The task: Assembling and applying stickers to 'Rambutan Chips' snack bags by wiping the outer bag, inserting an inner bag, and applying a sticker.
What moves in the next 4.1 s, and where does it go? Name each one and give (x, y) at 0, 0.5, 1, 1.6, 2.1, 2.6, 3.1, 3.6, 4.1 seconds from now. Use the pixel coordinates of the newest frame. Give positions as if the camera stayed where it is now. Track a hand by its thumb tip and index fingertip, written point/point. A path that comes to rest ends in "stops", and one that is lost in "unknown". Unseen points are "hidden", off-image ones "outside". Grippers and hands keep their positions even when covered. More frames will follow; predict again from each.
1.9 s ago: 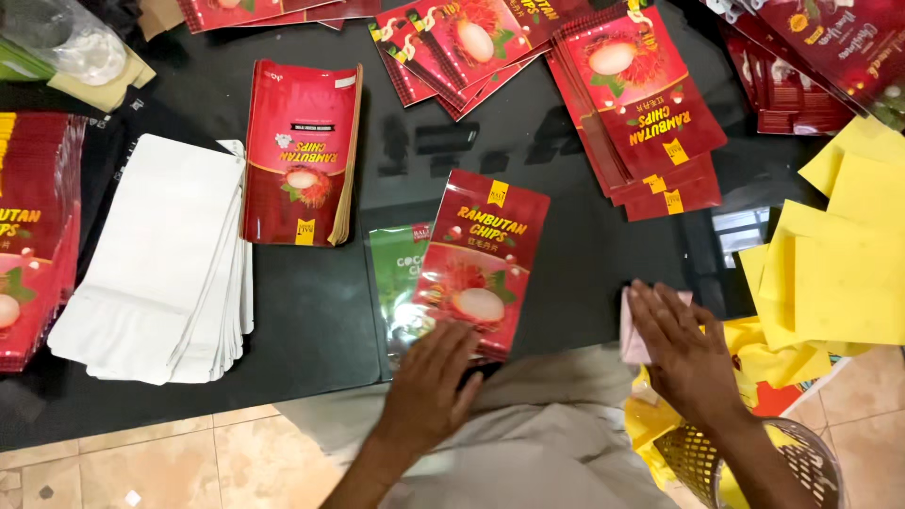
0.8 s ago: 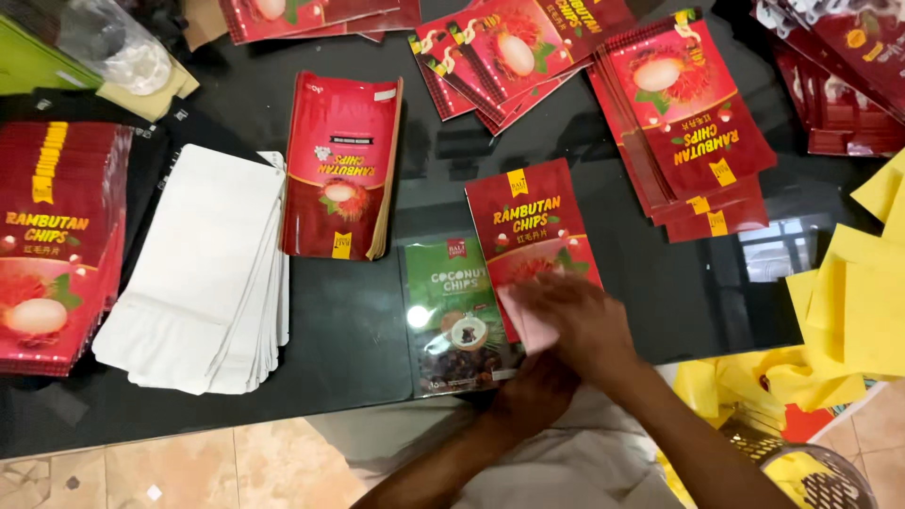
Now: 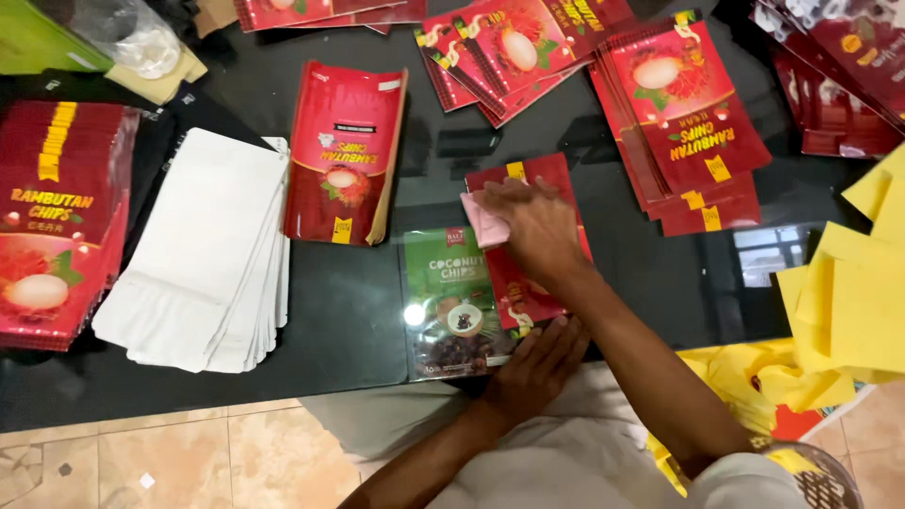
folded pink cloth: (491, 218) (543, 204) (585, 295) (570, 269) (555, 314) (614, 451) (539, 356) (483, 262) (607, 348)
white pouch with red Rambutan Chips front: (530, 243) (543, 237) (577, 297) (555, 273) (557, 280) (546, 284) (500, 286) (464, 298) (499, 307)
left hand: (564, 362)/(588, 332) (570, 362)/(593, 337) (528, 389)/(542, 260) (509, 340)/(510, 227) (512, 242)/(511, 219) (544, 291)/(520, 233) (480, 303)/(481, 260) (470, 299)/(446, 253) (550, 319)/(540, 254)
right hand: (493, 211)/(473, 199) (543, 199)/(527, 183) (590, 306)/(582, 286) (589, 270)/(548, 251) (562, 317)/(522, 291) (621, 467)/(574, 436) (546, 355)/(521, 331) (483, 260)/(468, 246) (637, 374)/(586, 329)

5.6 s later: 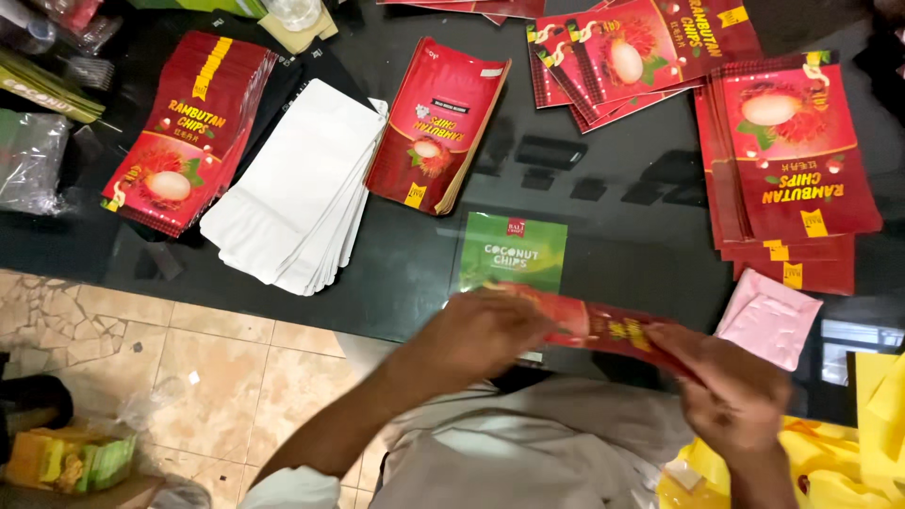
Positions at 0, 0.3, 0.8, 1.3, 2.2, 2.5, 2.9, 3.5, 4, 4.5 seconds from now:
white pouch with red Rambutan Chips front: (594, 328) (604, 266) (531, 293) (564, 241) stops
red Rambutan Chips sticker with small fruit picture: (436, 127) (436, 127) (432, 119) (626, 301) (578, 402) (581, 395) (608, 421) (573, 383) (574, 312) (573, 313)
yellow backing sheet: hidden hidden (440, 160) hidden hidden hidden (626, 305) (668, 286) hidden hidden
left hand: (535, 335)/(549, 326) (444, 202)/(421, 161) (431, 196)/(428, 191) (613, 414)/(599, 388) (575, 333)/(576, 344) (592, 331)/(596, 327) (610, 354)/(615, 355) (533, 290)/(530, 300) (535, 223)/(529, 236) (533, 221)/(532, 234)
right hand: (692, 360)/(658, 335) (651, 313)/(654, 307) (536, 358)/(535, 307) (660, 313)/(674, 282) (597, 312)/(600, 320) (607, 317)/(607, 317) (687, 345)/(693, 299) (698, 336)/(644, 311) (631, 254)/(638, 227) (633, 256)/(629, 240)

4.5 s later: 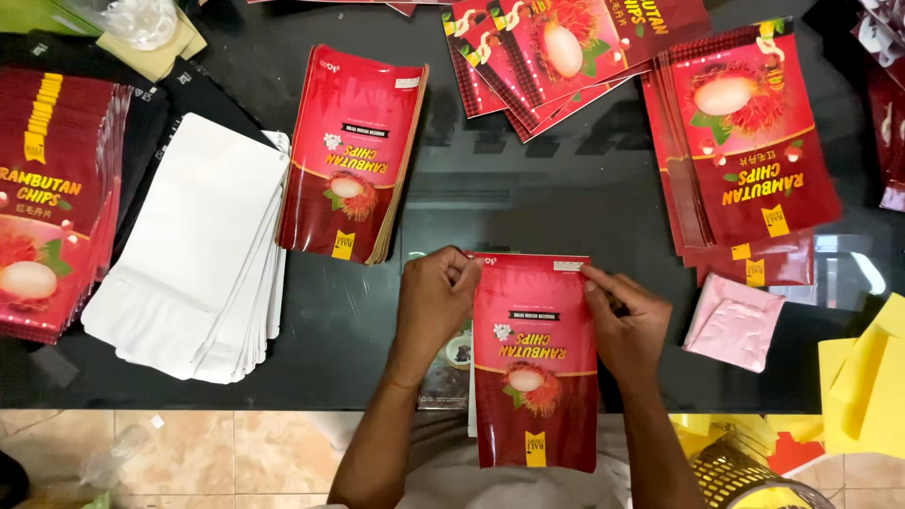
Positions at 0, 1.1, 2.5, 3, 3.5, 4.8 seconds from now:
folded pink cloth: (734, 322) (734, 322) (734, 322) (734, 322) (734, 322) (572, 407)
white pouch with red Rambutan Chips front: (472, 353) (472, 353) (594, 342) (592, 373) (520, 338) (553, 284)
red Rambutan Chips sticker with small fruit picture: (534, 358) (539, 360) (605, 357) (594, 375) (523, 347) (553, 288)
yellow backing sheet: hidden hidden (562, 313) (560, 308) (887, 407) (887, 407)
left hand: (478, 265)/(479, 278) (483, 267)/(474, 288) (506, 375)/(511, 305) (575, 395)/(539, 296) (529, 350)/(499, 292) (566, 444)/(586, 407)
right hand: (590, 285)/(584, 269) (590, 287)/(580, 272) (532, 463)/(534, 405) (613, 390)/(613, 381) unknown

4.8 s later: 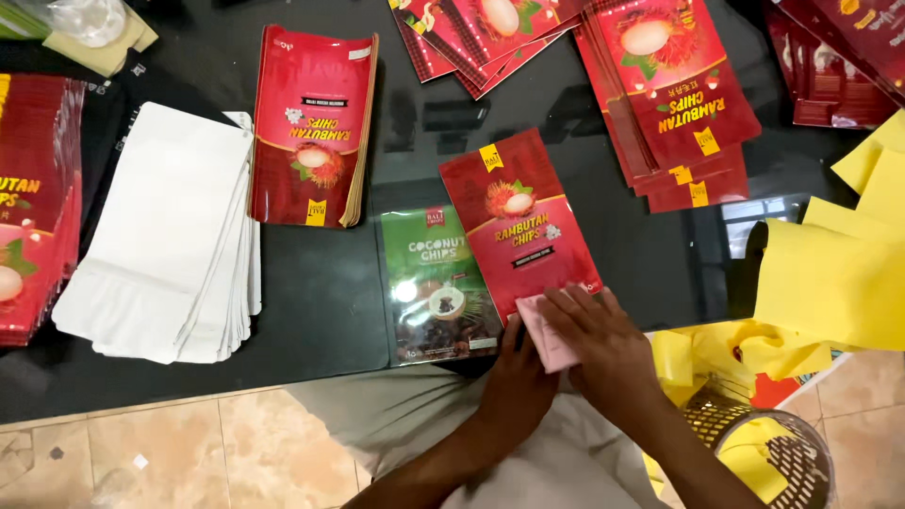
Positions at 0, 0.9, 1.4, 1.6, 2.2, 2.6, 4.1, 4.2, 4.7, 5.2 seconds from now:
folded pink cloth: (552, 331) (484, 196) (477, 247) (468, 205) (534, 173) (593, 340) (631, 406) (652, 354) (557, 302) (526, 288)
white pouch with red Rambutan Chips front: (520, 229) (517, 231) (528, 226) (519, 222) (523, 225) (547, 302) (511, 256) (496, 264) (505, 273) (449, 279)
red Rambutan Chips sticker with small fruit picture: (520, 229) (516, 231) (526, 226) (517, 223) (524, 226) (549, 304) (515, 262) (500, 269) (507, 273) (453, 282)
left hand: (552, 373)/(565, 332) (547, 359)/(567, 319) (543, 370)/(566, 333) (545, 361)/(563, 317) (539, 328)/(541, 279) (512, 378)/(540, 250) (564, 273)/(547, 212) (547, 290)/(549, 235) (511, 302)/(481, 246) (455, 313)/(422, 236)
right hand: (581, 356)/(544, 305) (505, 197)/(479, 179) (499, 245)/(474, 222) (495, 216)/(471, 195) (542, 172)/(525, 158) (615, 333)/(597, 309) (617, 401)/(573, 375) (645, 364)/(617, 317) (539, 282)/(528, 269) (507, 287)/(502, 279)

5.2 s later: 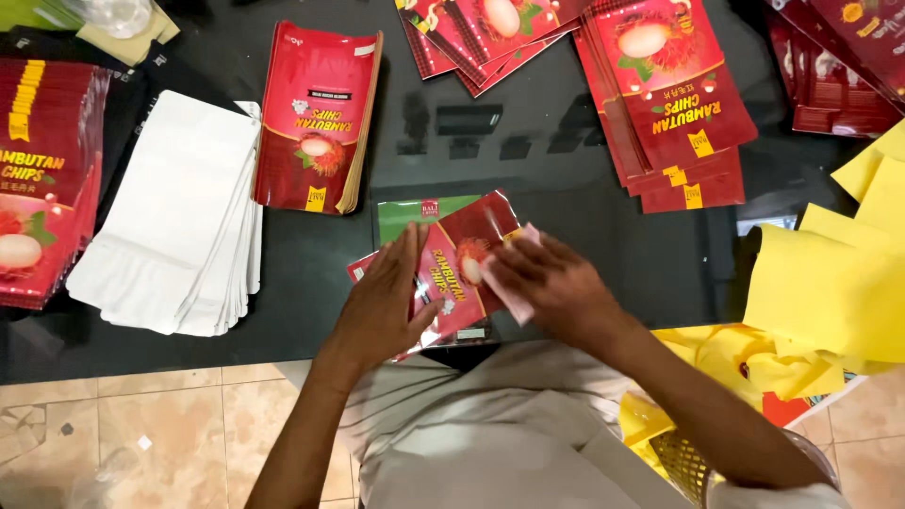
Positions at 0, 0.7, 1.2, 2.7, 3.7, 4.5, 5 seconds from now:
folded pink cloth: (512, 277) (534, 237) (632, 303) (727, 260) stops
white pouch with red Rambutan Chips front: (445, 271) (438, 263) (445, 273) outside stops
plain white pouch: (163, 209) (163, 209) (163, 209) (500, 250) (477, 231) stops
red Rambutan Chips sticker with large fruit picture: (25, 198) (25, 198) (25, 198) (25, 198) (535, 302) (524, 314) (522, 374)
left hand: (446, 302)/(417, 225) (524, 280)/(491, 206) (525, 312)/(504, 229) (541, 369)/(551, 311) (508, 251)/(519, 227) (495, 268)/(516, 253) (522, 308)/(542, 290)
right hand: (497, 279)/(493, 270) (530, 241)/(502, 219) (660, 325)/(601, 291) (522, 280)/(511, 246) (532, 359)/(517, 324) (534, 131)/(533, 121) (544, 294)/(542, 273)

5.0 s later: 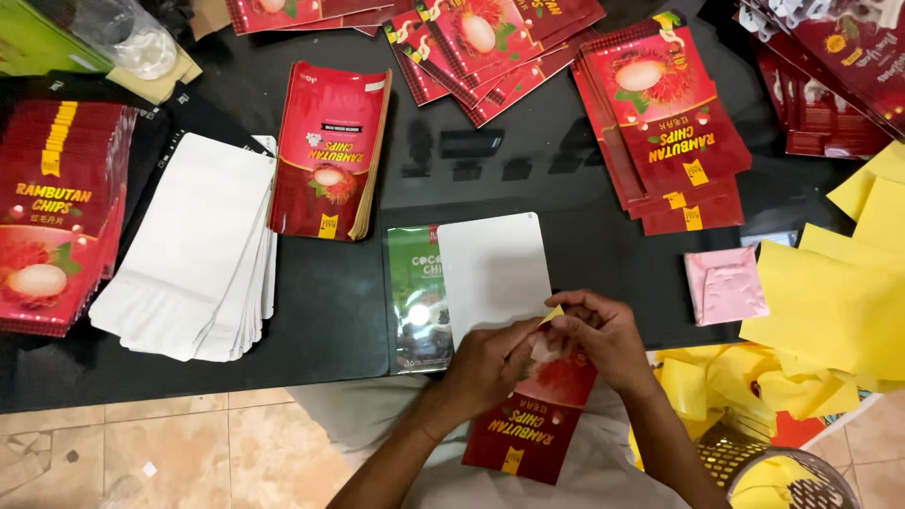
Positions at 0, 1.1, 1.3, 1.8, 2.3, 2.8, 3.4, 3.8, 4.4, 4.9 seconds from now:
plain white pouch: (498, 287) (498, 287) (498, 287) (498, 287) (498, 287) (498, 287) (554, 285) (552, 303) (505, 300) (511, 293)
red Rambutan Chips sticker with large fruit picture: (532, 397) (534, 363) (524, 358) (505, 299) (506, 297) (506, 300) (561, 304) (573, 315) (498, 307) (502, 298)
yellow backing sheet: (553, 315) (591, 317) (556, 268) hidden hidden hidden hidden hidden (599, 294) (888, 245)
left hand: (533, 333)/(551, 314) (456, 310)/(452, 304) (462, 286)/(462, 289) (445, 231)/(445, 247) (444, 225)/(447, 243) (447, 229)/(445, 251) (490, 333)/(476, 320) (486, 362)/(493, 257) (513, 320)/(473, 252) (532, 295)/(521, 243)
right hand: (553, 318)/(550, 298) (612, 343)/(571, 299) (588, 292)/(590, 284) (537, 227)/(536, 215) (537, 221)/(533, 212) (538, 223)/(536, 215) (500, 268)/(498, 255) (639, 255)/(614, 265) (634, 315)/(650, 300) (516, 292)/(534, 230)

